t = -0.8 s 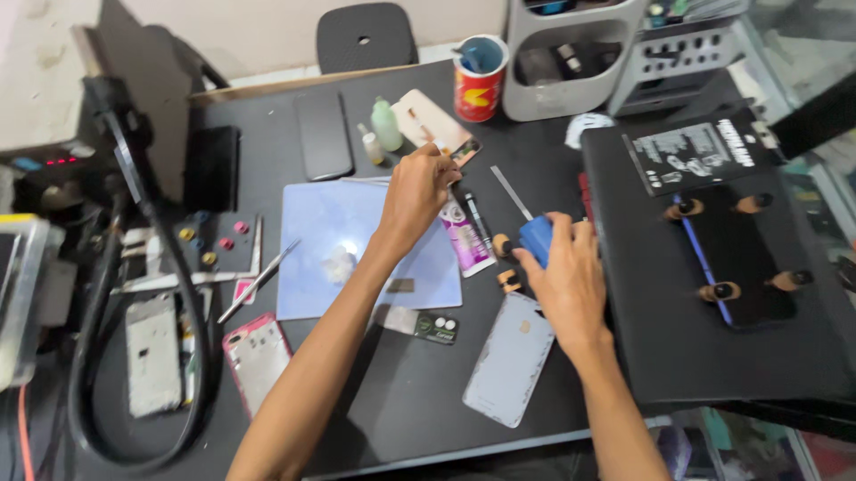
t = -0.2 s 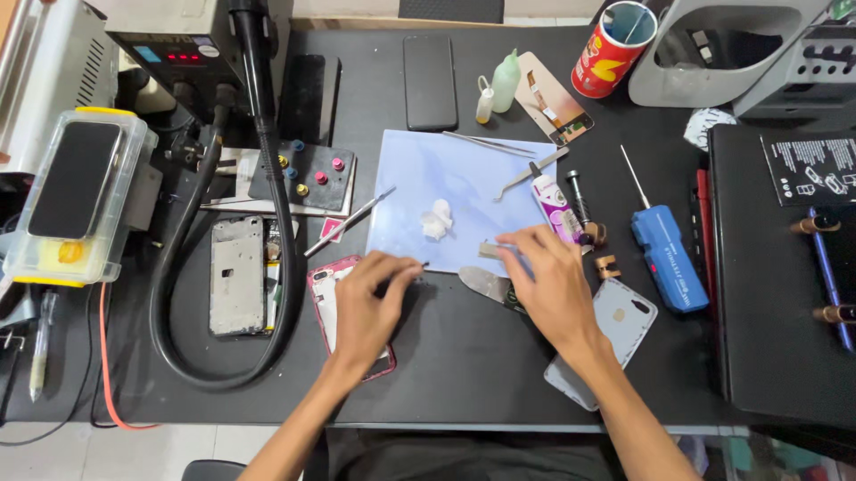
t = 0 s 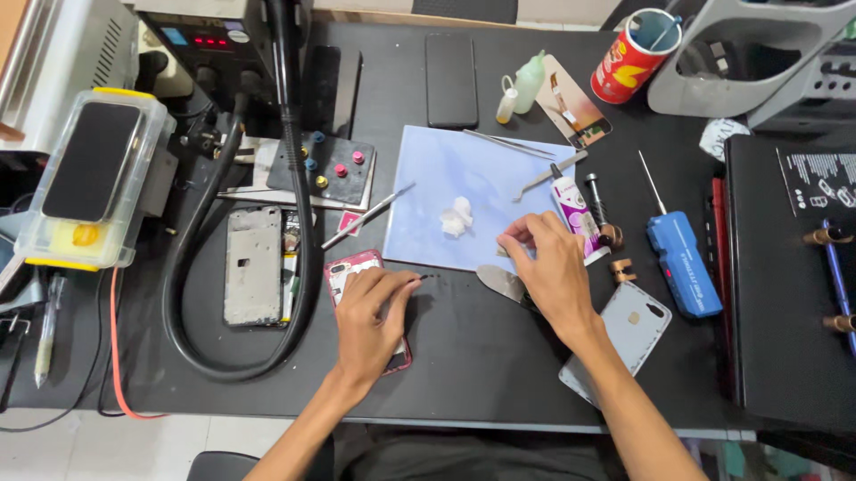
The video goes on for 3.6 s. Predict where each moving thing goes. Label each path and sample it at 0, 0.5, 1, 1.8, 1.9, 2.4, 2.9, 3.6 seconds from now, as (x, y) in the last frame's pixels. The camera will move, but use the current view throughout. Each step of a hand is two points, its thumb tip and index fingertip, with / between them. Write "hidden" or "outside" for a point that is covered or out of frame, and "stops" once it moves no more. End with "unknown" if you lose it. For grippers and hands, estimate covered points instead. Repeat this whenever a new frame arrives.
right hand: (501, 242)/(511, 234) (510, 217)/(519, 213) (486, 209)/(493, 203) (447, 293)/(425, 271) (455, 301)/(430, 273) (467, 302)/(447, 275) (476, 311)/(450, 281) (489, 294)/(479, 280)

